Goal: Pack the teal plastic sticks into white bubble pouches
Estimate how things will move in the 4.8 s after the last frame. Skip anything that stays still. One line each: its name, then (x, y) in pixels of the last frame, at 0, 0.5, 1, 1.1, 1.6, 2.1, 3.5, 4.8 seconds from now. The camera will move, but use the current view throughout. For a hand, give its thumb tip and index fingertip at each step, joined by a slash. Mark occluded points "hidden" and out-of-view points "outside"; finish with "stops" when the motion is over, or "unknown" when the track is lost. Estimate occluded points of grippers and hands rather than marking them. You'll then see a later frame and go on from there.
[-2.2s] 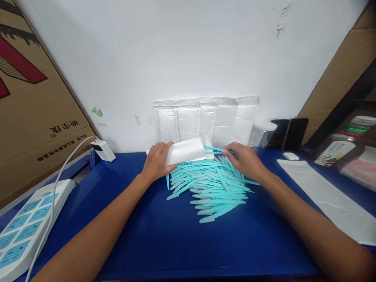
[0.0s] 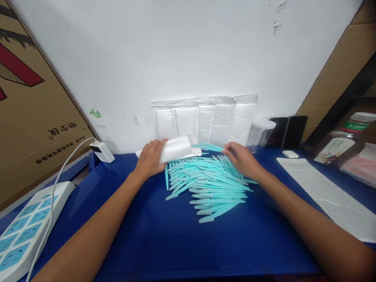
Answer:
white bubble pouch: (170, 150) (185, 158) (153, 136) (156, 135) (178, 150) (170, 144) (154, 139) (176, 152)
left hand: (165, 159)/(168, 141) (176, 167)/(182, 148) (162, 149)/(151, 141) (165, 151)/(155, 141) (171, 160)/(173, 142) (163, 155)/(163, 140) (163, 148)/(152, 142) (170, 161)/(170, 147)
right hand: (222, 151)/(225, 153) (211, 160)/(207, 156) (213, 166)/(214, 165) (214, 167)/(213, 162) (211, 165)/(210, 167) (223, 152)/(223, 157) (222, 168)/(227, 168) (228, 151)/(232, 157)

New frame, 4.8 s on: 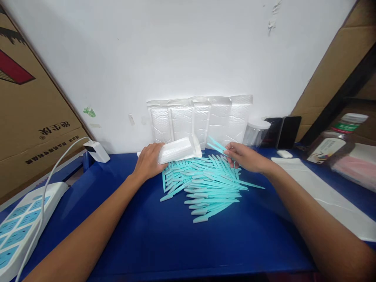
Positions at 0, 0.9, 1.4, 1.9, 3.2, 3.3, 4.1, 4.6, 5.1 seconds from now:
white bubble pouch: (172, 151) (182, 156) (177, 151) (181, 156) (176, 143) (151, 133) (178, 157) (177, 153) (178, 157)
teal plastic sticks: (219, 146) (230, 138) (215, 138) (216, 158) hidden hidden hidden hidden hidden
teal plastic sticks: hidden hidden hidden hidden hidden hidden hidden (213, 161) (212, 152)
left hand: (165, 161)/(166, 146) (176, 165)/(175, 151) (170, 161)/(170, 148) (175, 164)/(174, 151) (170, 157)/(164, 143) (157, 146)/(146, 139) (170, 167)/(173, 150) (169, 165)/(170, 148) (171, 167)/(172, 149)
right hand: (223, 150)/(227, 156) (221, 139)/(220, 144) (219, 146)/(220, 157) (209, 159)/(208, 157) (215, 152)/(211, 135) (219, 149)/(216, 133) (209, 171)/(213, 171) (211, 171)/(215, 173) (219, 152)/(221, 154)

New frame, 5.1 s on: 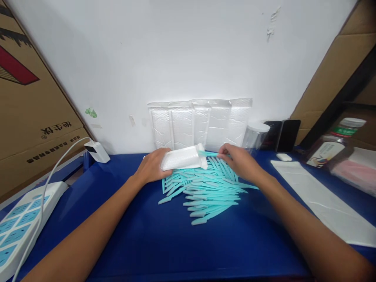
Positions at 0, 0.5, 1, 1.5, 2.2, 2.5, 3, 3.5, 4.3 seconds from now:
white bubble pouch: (177, 159) (181, 164) (127, 135) (139, 139) (133, 136) (129, 135) stops
white bubble pouch: (160, 126) (160, 126) (160, 126) (160, 126) (160, 126) (160, 126) (162, 129) (148, 126) (180, 160)
left hand: (170, 169)/(172, 151) (179, 174)/(181, 158) (138, 142)/(127, 141) (147, 146)/(129, 144) (138, 145)/(136, 145) (136, 143)/(122, 141) (160, 150)/(153, 143) (137, 144)/(139, 143) (157, 154)/(161, 158)
right hand: (219, 155)/(221, 156) (207, 162)/(203, 166) (216, 152)/(210, 151) (212, 156)/(209, 159) (211, 157)/(209, 161) (211, 156)/(209, 160) (212, 155)/(211, 160) (212, 156)/(211, 160) (207, 157)/(206, 155)

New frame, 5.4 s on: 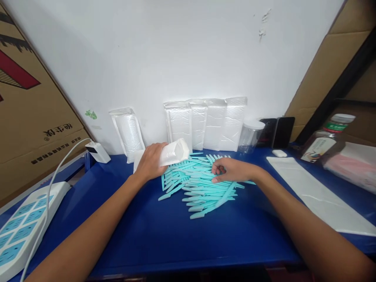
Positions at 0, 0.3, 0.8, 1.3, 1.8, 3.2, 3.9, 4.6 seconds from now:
white bubble pouch: (162, 155) (162, 157) (155, 159) (166, 163) (163, 161) (165, 161) (166, 161) (170, 162)
teal plastic sticks: hidden (213, 161) (211, 152) (203, 158) (198, 157) (192, 161) (194, 161) (195, 161)
left hand: (166, 161)/(168, 145) (167, 163)/(172, 148) (162, 162)/(167, 149) (173, 169)/(178, 154) (169, 165)/(174, 151) (171, 166)/(176, 151) (171, 166)/(177, 151) (175, 169)/(181, 152)
right hand: (213, 184)/(216, 177) (209, 169)/(219, 170) (217, 150)/(224, 158) (205, 157)/(210, 163) (208, 152)/(208, 155) (231, 136)/(229, 128) (209, 157)/(199, 151) (201, 159)/(195, 156)

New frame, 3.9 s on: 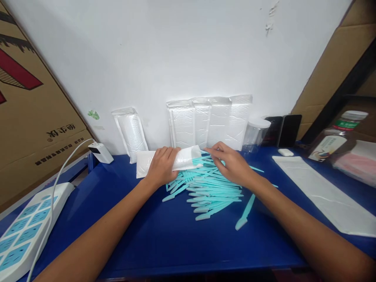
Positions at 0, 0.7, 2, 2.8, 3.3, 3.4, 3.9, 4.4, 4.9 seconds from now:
white bubble pouch: (170, 161) (174, 162) (176, 156) stops
teal plastic sticks: hidden hidden hidden hidden hidden hidden (216, 156) (218, 161) (216, 146)
right hand: (214, 156)/(203, 150) (207, 159)/(200, 155) (218, 167)/(225, 172) (216, 167)/(222, 171) (214, 168)/(221, 166) (213, 168)/(220, 169) (219, 162)/(223, 165) (217, 168)/(222, 169) (223, 149)/(229, 155)

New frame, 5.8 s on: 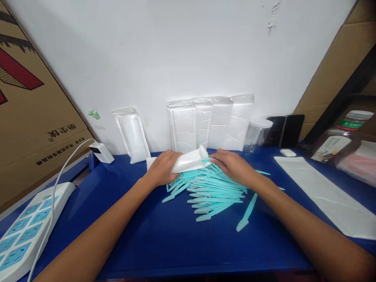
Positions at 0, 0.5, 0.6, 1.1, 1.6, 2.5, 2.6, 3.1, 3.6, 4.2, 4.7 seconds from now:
white bubble pouch: (180, 162) (170, 142) (142, 140) (173, 144) (176, 158) (174, 147) (155, 140) (165, 141) (175, 158) (183, 166) (147, 140)
teal plastic sticks: (207, 161) (181, 133) (135, 110) hidden hidden hidden hidden hidden hidden hidden hidden
teal plastic sticks: hidden hidden hidden hidden (211, 157) (191, 134) hidden hidden hidden hidden hidden
left hand: (176, 170)/(183, 157) (168, 153)/(162, 138) (153, 145)/(141, 135) (168, 157)/(167, 141) (172, 166)/(177, 152) (172, 157)/(169, 143) (160, 148)/(153, 140) (165, 152)/(159, 140) (172, 165)/(176, 153) (182, 174)/(188, 160) (157, 147)/(147, 138)
right hand: (212, 160)/(208, 161) (228, 143)/(223, 142) (226, 143)/(224, 146) (211, 170)/(220, 170) (216, 160)/(219, 164) (226, 143)/(220, 142) (226, 143)/(224, 146) (224, 168)/(233, 172) (223, 150)/(224, 151) (209, 162)/(202, 159) (233, 143)/(225, 142)

